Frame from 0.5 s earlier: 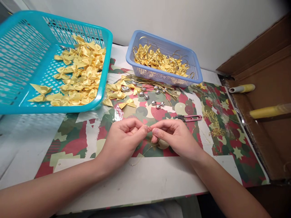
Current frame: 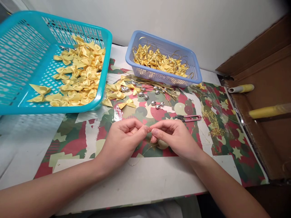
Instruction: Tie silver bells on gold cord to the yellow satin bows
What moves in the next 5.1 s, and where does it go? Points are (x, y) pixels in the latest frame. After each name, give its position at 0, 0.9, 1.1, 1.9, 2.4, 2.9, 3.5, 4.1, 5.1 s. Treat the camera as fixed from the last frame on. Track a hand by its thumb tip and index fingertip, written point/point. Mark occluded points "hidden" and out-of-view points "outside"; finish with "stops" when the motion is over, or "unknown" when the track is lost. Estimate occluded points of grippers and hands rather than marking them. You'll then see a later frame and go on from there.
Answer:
thin gold cord: (145, 151) (146, 152) (147, 152) (149, 149) (151, 149) (152, 148) (152, 149) (152, 152) (154, 150)
left hand: (149, 128)/(143, 139) (150, 127)/(145, 138) (150, 128)/(146, 138) (151, 129)/(147, 138) (150, 130)/(146, 139) (150, 130)/(146, 138) (151, 132)/(149, 139) (153, 138)/(148, 147) (152, 134)/(148, 144)
right hand: (150, 131)/(145, 133) (151, 131)/(144, 132) (151, 131)/(145, 132) (151, 132)/(149, 130) (151, 134)/(151, 129) (152, 133)/(151, 129) (151, 137)/(152, 130) (159, 153)/(159, 131) (158, 143)/(152, 126)

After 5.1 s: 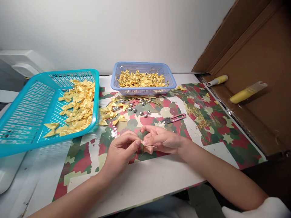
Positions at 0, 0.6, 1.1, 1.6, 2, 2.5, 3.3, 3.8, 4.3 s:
left hand: (141, 140)/(140, 149) (140, 138)/(140, 147) (140, 137)/(140, 146) (140, 136)/(140, 145) (132, 130)/(134, 138) (126, 127)/(127, 134) (133, 128)/(134, 134) (134, 129)/(138, 132) (126, 128)/(137, 116)
right hand: (143, 145)/(141, 133) (142, 145)/(140, 133) (142, 145)/(141, 133) (141, 147)/(141, 134) (139, 147)/(141, 133) (140, 146)/(142, 133) (142, 136)/(143, 138) (135, 141)/(138, 134) (135, 146)/(135, 137)

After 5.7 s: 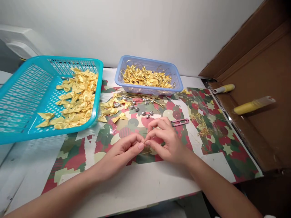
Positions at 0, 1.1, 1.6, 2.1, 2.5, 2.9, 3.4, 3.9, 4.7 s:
thin gold cord: (146, 152) (143, 152) (142, 152) (140, 152) (137, 150) (138, 150) (138, 151) (139, 151) (142, 151)
left hand: (145, 142)/(141, 152) (139, 137)/(140, 140) (137, 136)/(137, 142) (136, 139)/(133, 149) (135, 138)/(131, 148) (136, 138)/(131, 149) (135, 138)/(131, 149) (135, 141)/(133, 151) (138, 140)/(135, 151)
right hand: (147, 139)/(147, 144) (142, 137)/(144, 144) (142, 138)/(142, 144) (139, 140)/(141, 146) (140, 139)/(139, 145) (138, 142)/(138, 145) (139, 143)/(138, 146) (140, 142)/(139, 147) (144, 136)/(143, 139)

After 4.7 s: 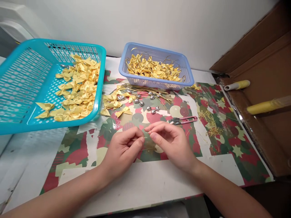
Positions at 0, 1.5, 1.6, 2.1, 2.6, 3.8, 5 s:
thin gold cord: (147, 149) (153, 152) (153, 152) (151, 149) (149, 149) stops
left hand: (144, 137)/(140, 148) (156, 132)/(145, 138) (157, 132)/(145, 138) (151, 131)/(144, 140) (143, 129)/(143, 142) (146, 138)/(135, 154) (145, 139)/(132, 147)
right hand: (151, 134)/(149, 136) (159, 135)/(156, 141) (158, 134)/(155, 141) (157, 134)/(156, 139) (153, 137)/(154, 142) (151, 140)/(151, 146) (151, 139)/(151, 144)

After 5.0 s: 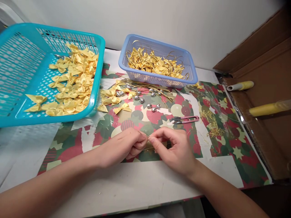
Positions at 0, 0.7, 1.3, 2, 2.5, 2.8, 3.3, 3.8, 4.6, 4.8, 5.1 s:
thin gold cord: (148, 148) (148, 148) (147, 148) (148, 148) (150, 154) (151, 153) (152, 150) (148, 150) stops
left hand: (144, 138)/(130, 147) (143, 135)/(131, 148) (144, 136)/(132, 146) (143, 137)/(131, 148) (145, 147)/(132, 157) (147, 149)/(132, 158) (152, 137)/(142, 147) (151, 135)/(144, 143) (155, 138)/(145, 144) (150, 129)/(140, 143) (151, 129)/(138, 147)
right hand: (151, 138)/(150, 144) (152, 138)/(151, 144) (152, 138)/(151, 143) (154, 135)/(153, 139) (151, 144)/(149, 147) (151, 144)/(152, 150) (156, 137)/(157, 145) (161, 129)/(161, 133) (155, 134)/(151, 133) (151, 137)/(150, 136) (149, 136)/(146, 130)

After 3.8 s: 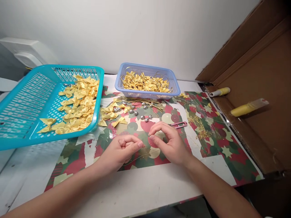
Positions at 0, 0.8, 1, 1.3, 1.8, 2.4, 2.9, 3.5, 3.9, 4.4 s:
left hand: (144, 142)/(139, 150) (147, 143)/(140, 150) (142, 137)/(136, 151) (143, 136)/(134, 154) (143, 138)/(136, 152) (142, 137)/(140, 145) (142, 139)/(136, 149) stops
right hand: (152, 136)/(151, 139) (147, 140)/(144, 140) (144, 143)/(143, 143) (142, 143)/(140, 138) (144, 140)/(146, 146) (148, 137)/(147, 141) (144, 144)/(141, 150) (142, 146)/(141, 150) stops

